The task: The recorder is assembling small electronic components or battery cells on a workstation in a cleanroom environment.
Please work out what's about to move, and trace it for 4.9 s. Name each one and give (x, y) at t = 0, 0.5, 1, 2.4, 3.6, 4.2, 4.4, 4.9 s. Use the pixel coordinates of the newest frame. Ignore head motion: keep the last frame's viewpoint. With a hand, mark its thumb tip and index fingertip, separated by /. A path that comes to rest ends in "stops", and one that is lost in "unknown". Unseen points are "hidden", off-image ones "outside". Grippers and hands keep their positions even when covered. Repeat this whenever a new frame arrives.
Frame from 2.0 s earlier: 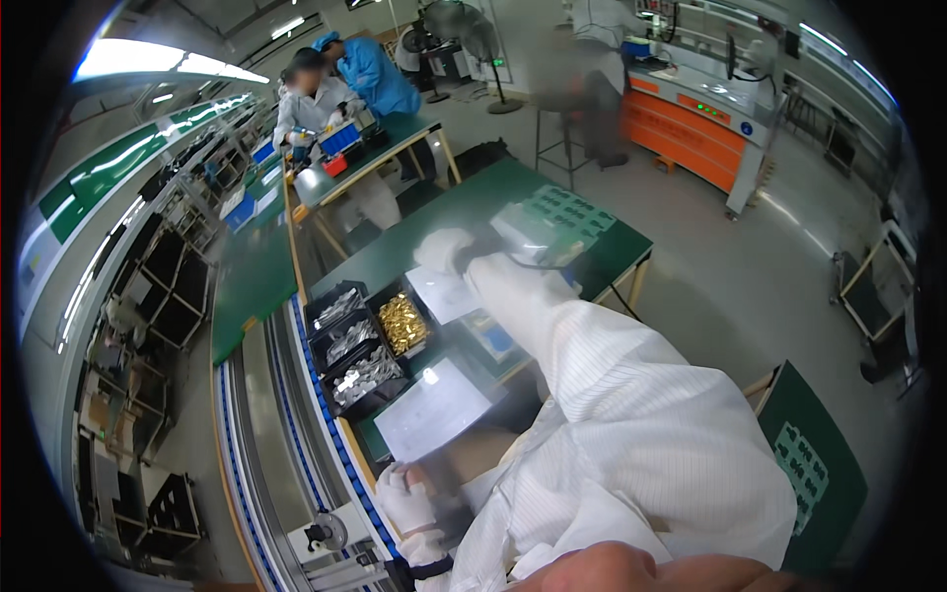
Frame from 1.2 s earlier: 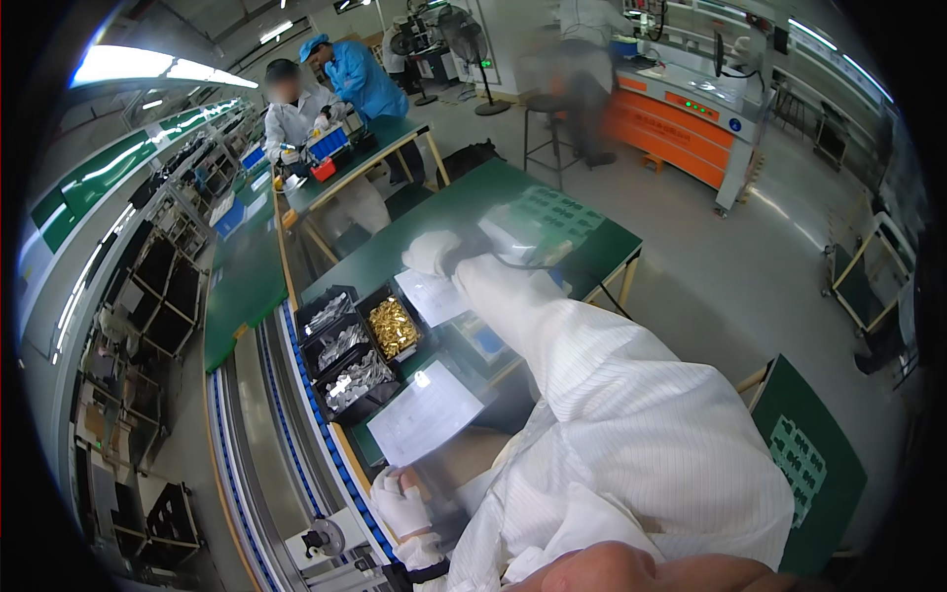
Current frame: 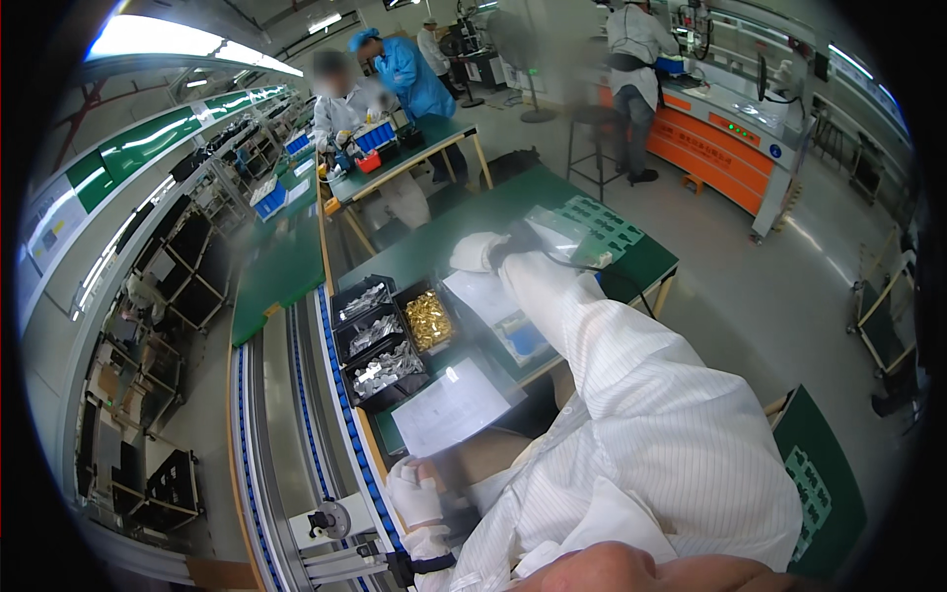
right hand: (452, 258)/(459, 256) (456, 252)/(465, 252) (732, 144)/(736, 136) (791, 293)/(790, 300) (651, 262)/(662, 255) stops

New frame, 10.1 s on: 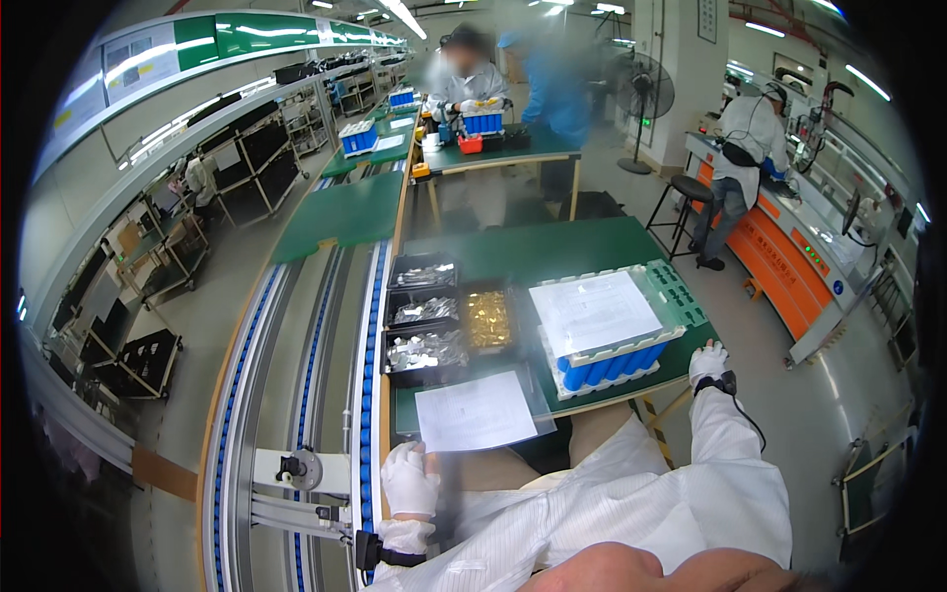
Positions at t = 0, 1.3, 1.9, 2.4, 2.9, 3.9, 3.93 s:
right hand: (697, 351)/(709, 344) (691, 352)/(701, 344) (821, 354)/(798, 360) (670, 353)/(671, 342) stops

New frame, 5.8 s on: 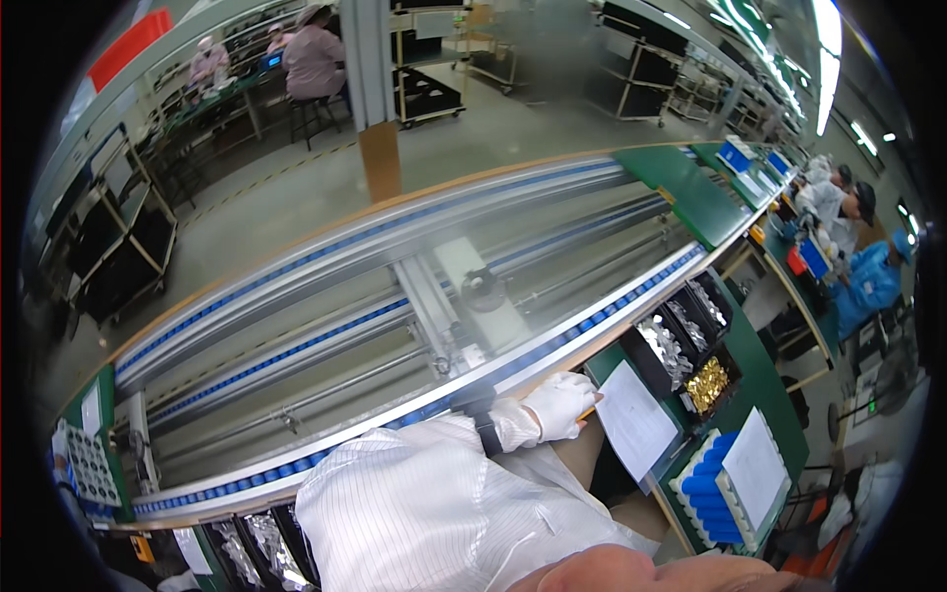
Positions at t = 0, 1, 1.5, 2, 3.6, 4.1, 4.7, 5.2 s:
left hand: (579, 424)/(598, 397) (569, 418)/(590, 394) (566, 416)/(589, 394) stops
right hand: (741, 548)/(746, 546) (716, 548)/(726, 544) stops

